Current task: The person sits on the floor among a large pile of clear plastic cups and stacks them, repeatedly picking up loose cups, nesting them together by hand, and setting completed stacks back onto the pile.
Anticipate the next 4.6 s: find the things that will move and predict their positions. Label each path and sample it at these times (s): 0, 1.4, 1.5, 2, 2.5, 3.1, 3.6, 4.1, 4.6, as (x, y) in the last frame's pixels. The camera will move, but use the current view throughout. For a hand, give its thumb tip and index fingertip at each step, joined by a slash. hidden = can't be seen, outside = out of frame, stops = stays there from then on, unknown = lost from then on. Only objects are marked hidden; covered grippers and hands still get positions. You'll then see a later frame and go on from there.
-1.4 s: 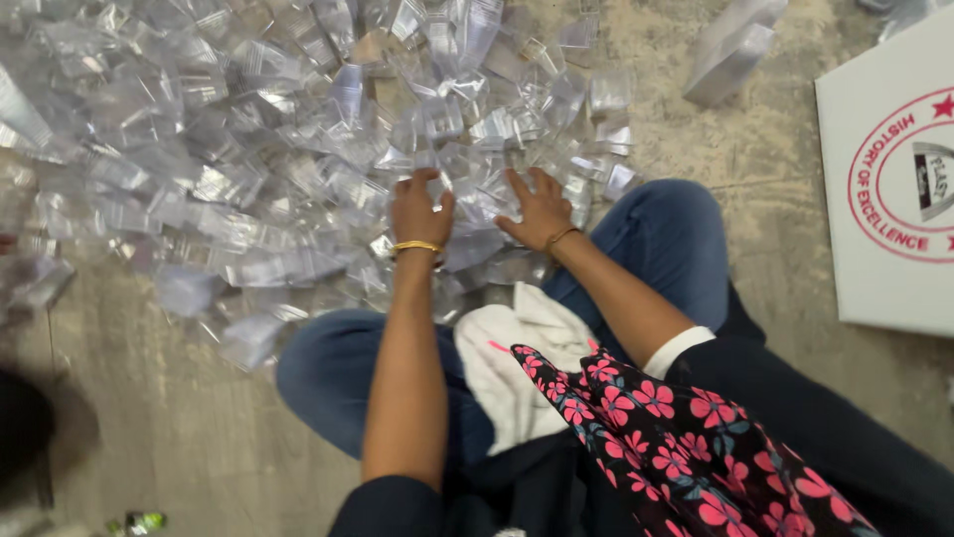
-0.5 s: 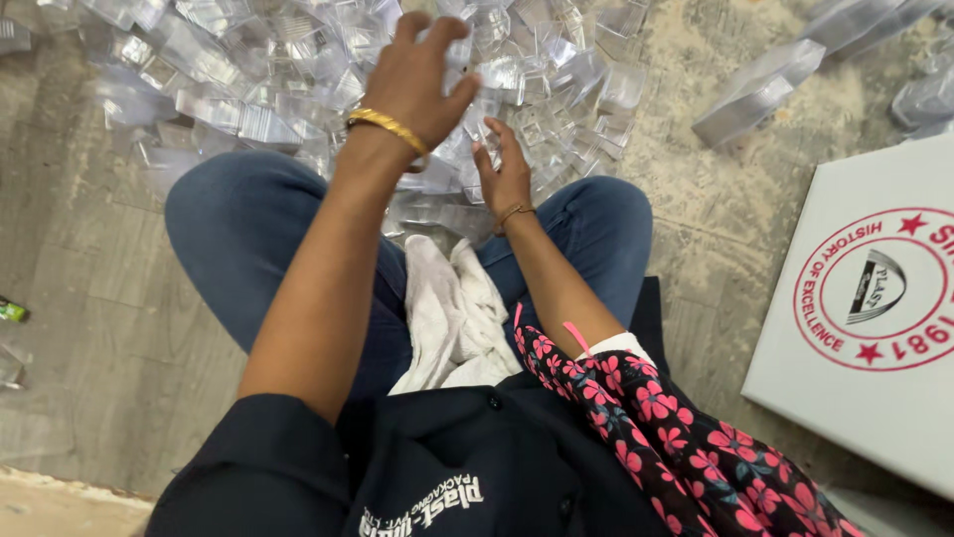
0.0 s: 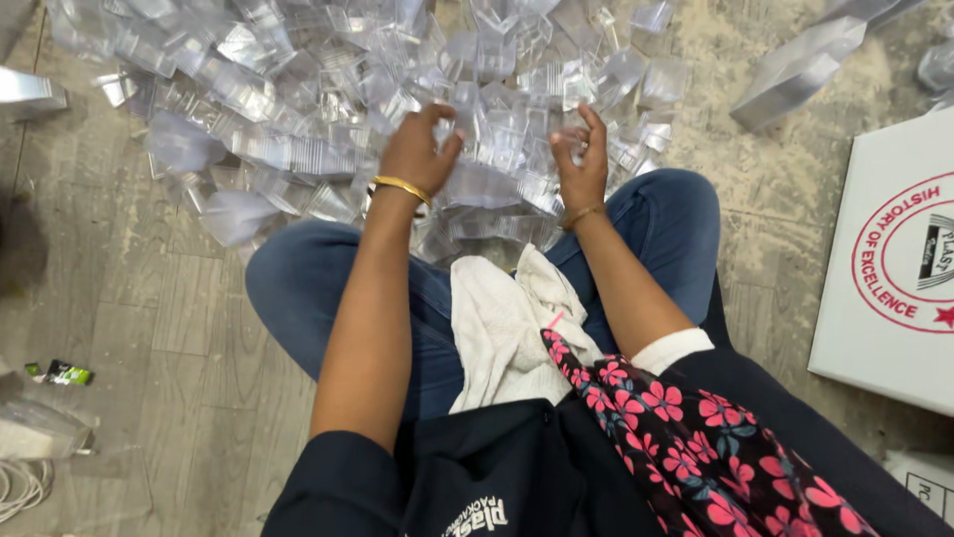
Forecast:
stack of clear plastic cups: hidden (450, 140) (457, 147) (462, 133) (464, 146) (456, 139) (461, 149) stops
clear plastic cup: hidden hidden hidden hidden (592, 179) (566, 154) (574, 138) (499, 123) hidden
left hand: (466, 133)/(453, 109) (473, 130)/(443, 126) (477, 143)/(447, 133) (477, 119)/(478, 131) (434, 88)/(467, 111) (449, 94)/(452, 101) (470, 106)/(466, 113) (474, 110)/(477, 111) (469, 117)/(465, 133)
right hand: (550, 127)/(579, 96) (514, 154)/(519, 148) (514, 154)/(518, 146) (627, 124)/(636, 98) (601, 163)/(601, 155) (584, 138)/(603, 138) (590, 124)/(597, 120) (503, 132)/(502, 114) (547, 113)/(552, 88)

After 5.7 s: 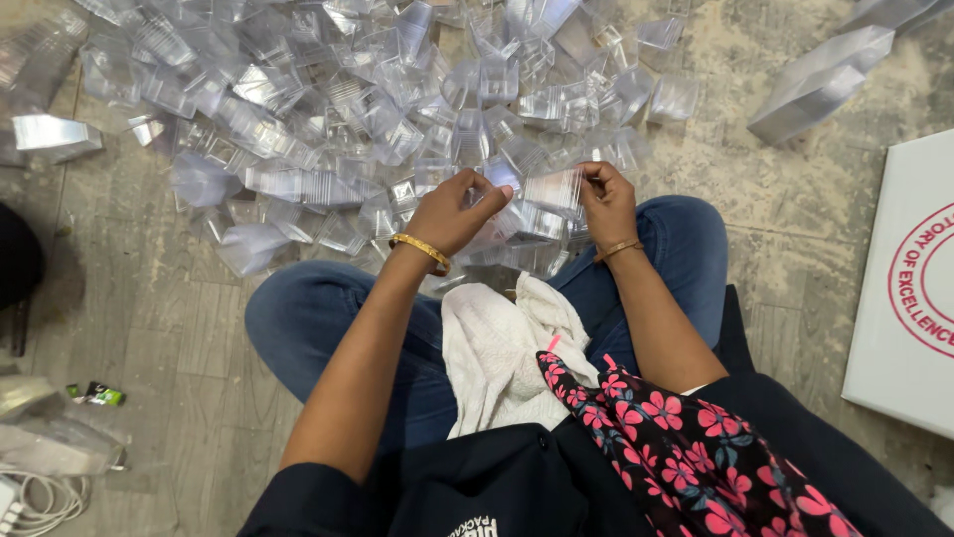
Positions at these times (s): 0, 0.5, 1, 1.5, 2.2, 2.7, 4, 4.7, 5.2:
stack of clear plastic cups: (492, 224) (486, 236) (479, 235) (482, 229) (491, 247) (442, 189) (501, 247) (463, 201) (490, 217)
short stack of clear plastic cups: (543, 222) (543, 222) (543, 222) (543, 222) (529, 211) (519, 202) hidden hidden hidden
clear plastic cup: hidden hidden hidden hidden hidden hidden hidden (534, 209) (544, 185)
left hand: (506, 195)/(484, 203) (495, 201)/(486, 212) (489, 194)/(478, 205) (489, 194)/(479, 204) (512, 207)/(511, 177) (422, 139)/(433, 145) (517, 213)/(530, 188) (453, 145)/(457, 160) (492, 177)/(498, 170)
right hand: (576, 175)/(572, 166) (577, 174)/(573, 165) (575, 177)/(570, 169) (574, 178)/(573, 169) (512, 209)/(501, 198) (512, 222)/(523, 181) (543, 257)/(531, 204) (551, 196)/(550, 196) (554, 173)/(547, 174)

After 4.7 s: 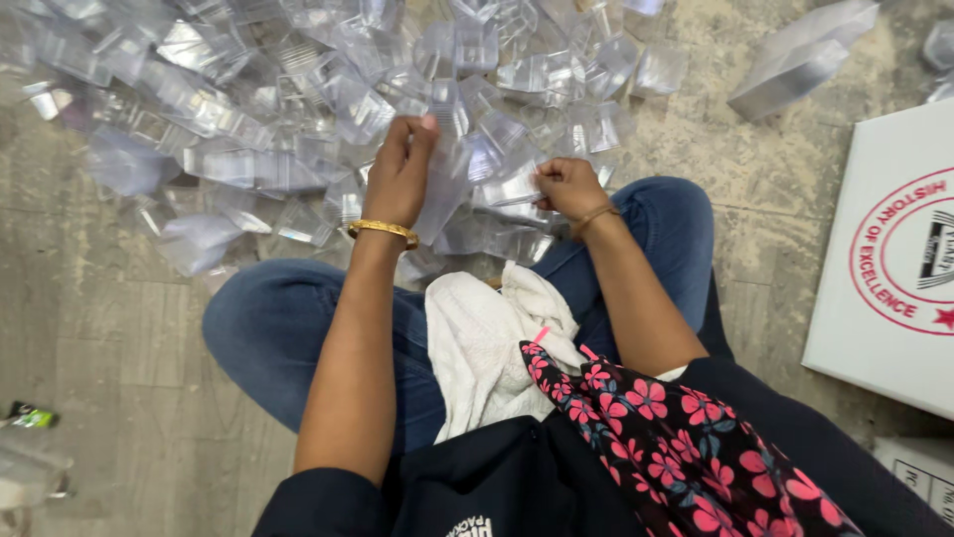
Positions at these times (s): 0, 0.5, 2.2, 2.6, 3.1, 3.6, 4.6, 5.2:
stack of clear plastic cups: (443, 186) (472, 203) (758, 99) (813, 34) (817, 25) stops
clear plastic cup: (510, 188) (522, 163) hidden hidden hidden hidden hidden hidden
left hand: (426, 121)/(430, 137) (469, 156)/(473, 148) (433, 147)/(441, 141) (433, 181)/(446, 179) (445, 187)/(450, 180) (423, 152)/(429, 138) (390, 138)/(394, 127) (397, 144)/(400, 129)
right hand: (528, 174)/(526, 174) (532, 150)/(524, 151) (715, 113)/(756, 105) (770, 49)/(815, 78) (688, 127)/(696, 111) (895, 201)/(894, 175) (628, 202)/(631, 182) (634, 202)/(638, 178)

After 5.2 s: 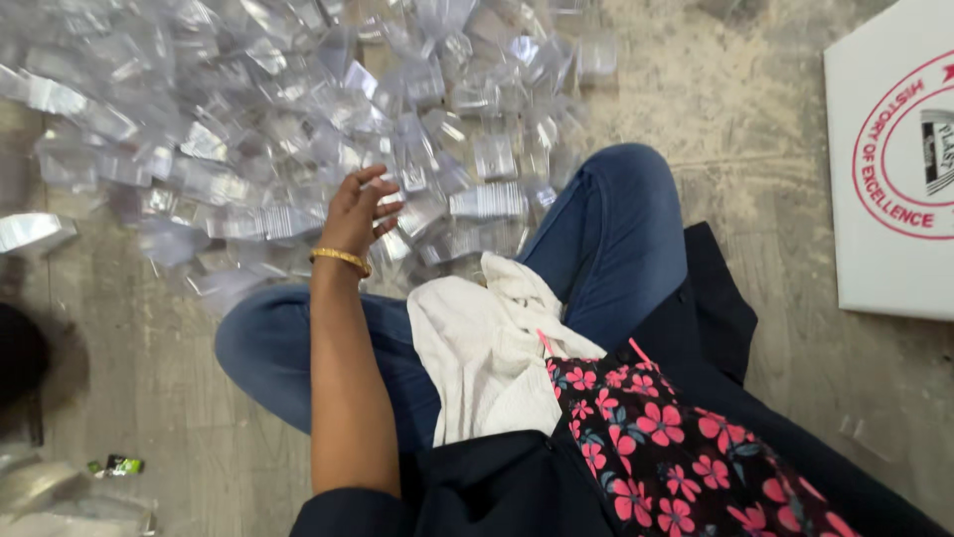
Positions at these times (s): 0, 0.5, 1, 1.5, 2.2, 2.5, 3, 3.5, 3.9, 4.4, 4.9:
stack of clear plastic cups: hidden hidden hidden hidden hidden (407, 188) (428, 190) (486, 198) stops
left hand: (380, 181)/(383, 169) (383, 171)/(387, 160) (394, 180)/(394, 165) (424, 196)/(411, 179) (436, 187)/(420, 169) (414, 178)/(400, 161) (438, 188)/(426, 165) (479, 204)/(477, 166) (479, 203)/(479, 174) (480, 204)/(481, 173) (465, 193)/(461, 173)
right hand: (602, 181)/(601, 159) (612, 143)/(610, 114) (595, 115)/(597, 76) (479, 192)/(466, 163) (528, 150)/(523, 136) (528, 169)/(527, 161) (464, 164)/(459, 154) (495, 179)/(485, 172) (489, 188)/(481, 176) (486, 189)/(479, 182) (500, 176)/(497, 172)

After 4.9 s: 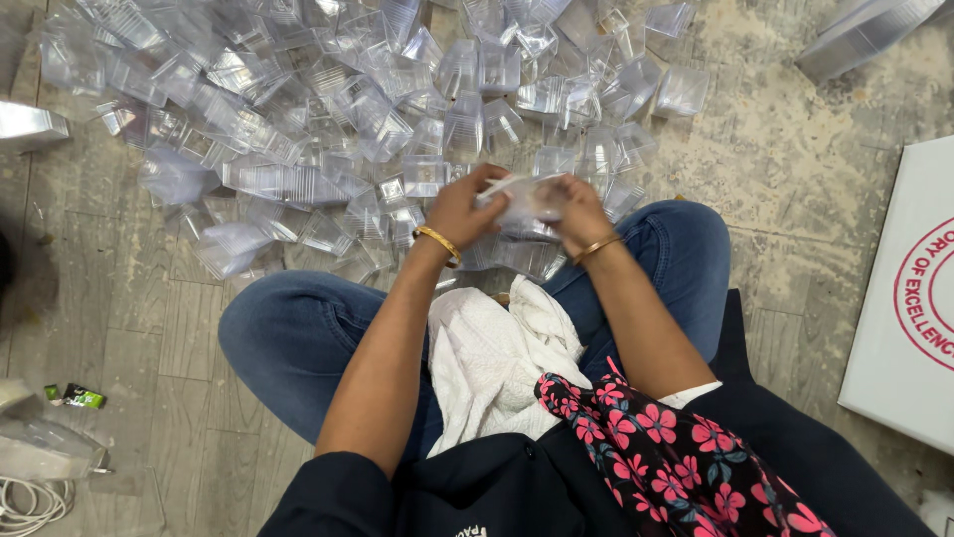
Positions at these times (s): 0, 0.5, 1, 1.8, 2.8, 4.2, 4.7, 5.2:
stack of clear plastic cups: (522, 201) (495, 187) (478, 185) (497, 170) (520, 189) (490, 156) (503, 159) (533, 232)
clear plastic cup: hidden hidden hidden hidden hidden (574, 174) (814, 277) hidden
left hand: (505, 195)/(503, 171) (521, 189)/(509, 161) (499, 181)/(485, 169) (503, 178)/(503, 144) (511, 191)/(523, 160) (473, 142)/(475, 109) (490, 145)/(495, 114) (535, 195)/(553, 167)
right hand: (543, 184)/(540, 179) (562, 160)/(558, 150) (642, 114)/(630, 113) (642, 108)/(642, 96) (560, 163)/(566, 156) (599, 159)/(597, 158) (839, 270)/(857, 269) (578, 192)/(569, 181)

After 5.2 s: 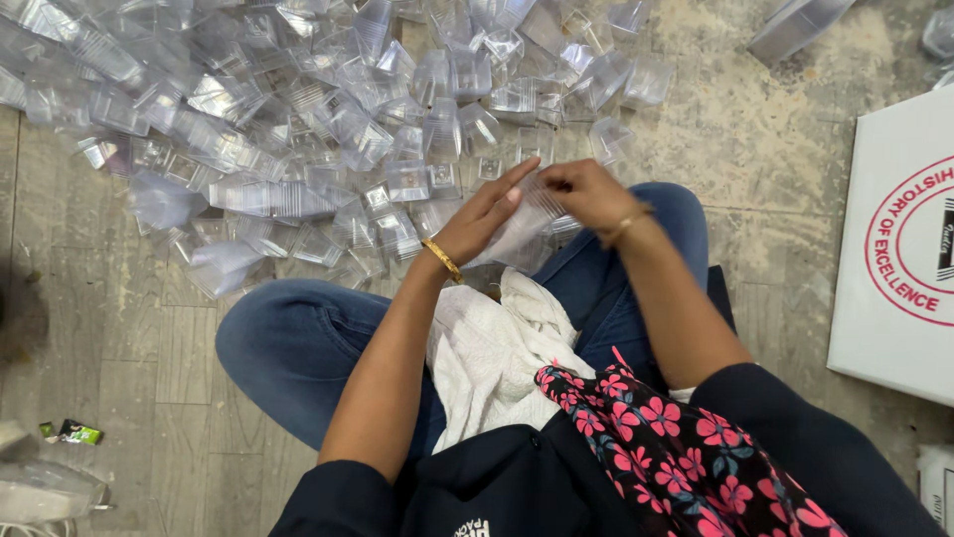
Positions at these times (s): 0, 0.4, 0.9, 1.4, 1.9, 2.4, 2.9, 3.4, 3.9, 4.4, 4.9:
stack of clear plastic cups: (517, 228) (462, 186) (487, 225) (484, 220) (495, 240) (489, 227) (487, 227) (506, 238) (491, 212) (472, 167) (471, 169)
clear plastic cup: (648, 81) (648, 81) (648, 81) (648, 81) (648, 81) (623, 111) (585, 151) hidden hidden hidden hidden
left hand: (516, 190)/(530, 163) (452, 150)/(450, 144) (492, 187)/(488, 169) (476, 179)/(475, 176) (501, 194)/(506, 189) (487, 186)/(491, 182) (485, 178)/(482, 172) (511, 195)/(522, 173) (464, 164)/(495, 166) (453, 168)/(438, 112) (460, 168)/(431, 108)
right hand: (557, 187)/(548, 177) (580, 188)/(583, 181) (530, 128)/(520, 140) (554, 139)/(549, 105) (531, 169)/(518, 136) (608, 129)/(632, 88) (588, 159)/(591, 149) (549, 209)/(541, 205) (553, 192)/(528, 148) (484, 239)/(514, 170) (490, 234)/(504, 177)

